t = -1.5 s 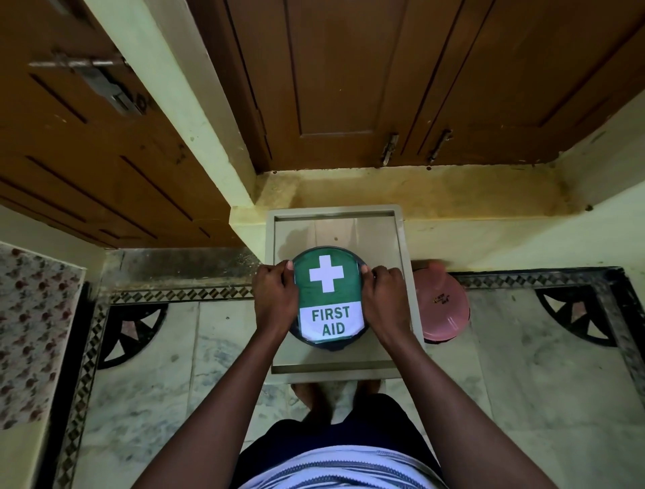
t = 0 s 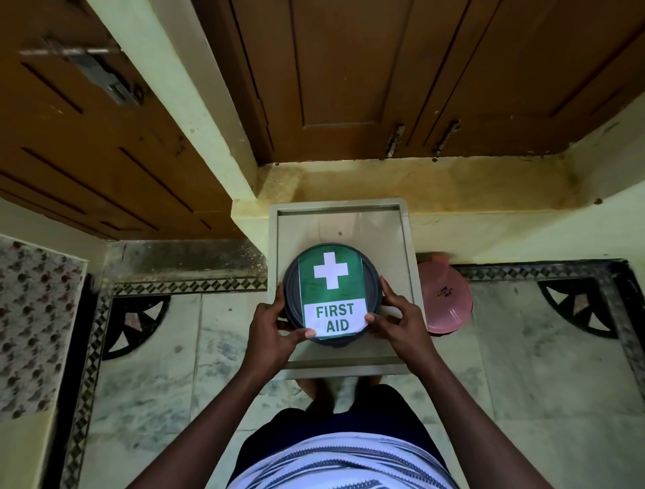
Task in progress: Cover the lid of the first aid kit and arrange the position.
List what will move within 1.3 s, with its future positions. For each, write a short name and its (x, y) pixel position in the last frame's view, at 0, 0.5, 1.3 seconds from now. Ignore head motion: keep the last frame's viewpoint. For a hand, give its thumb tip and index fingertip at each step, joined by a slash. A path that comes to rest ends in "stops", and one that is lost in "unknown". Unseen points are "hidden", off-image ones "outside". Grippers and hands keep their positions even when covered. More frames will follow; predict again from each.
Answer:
round dark first aid container with green and white label: (332, 293) (332, 294) (347, 254)
left hand: (315, 331)/(284, 283) (316, 331)/(283, 280) (332, 294)/(307, 240)
right hand: (365, 315)/(379, 280) (363, 323)/(379, 279) (372, 281)/(380, 262)

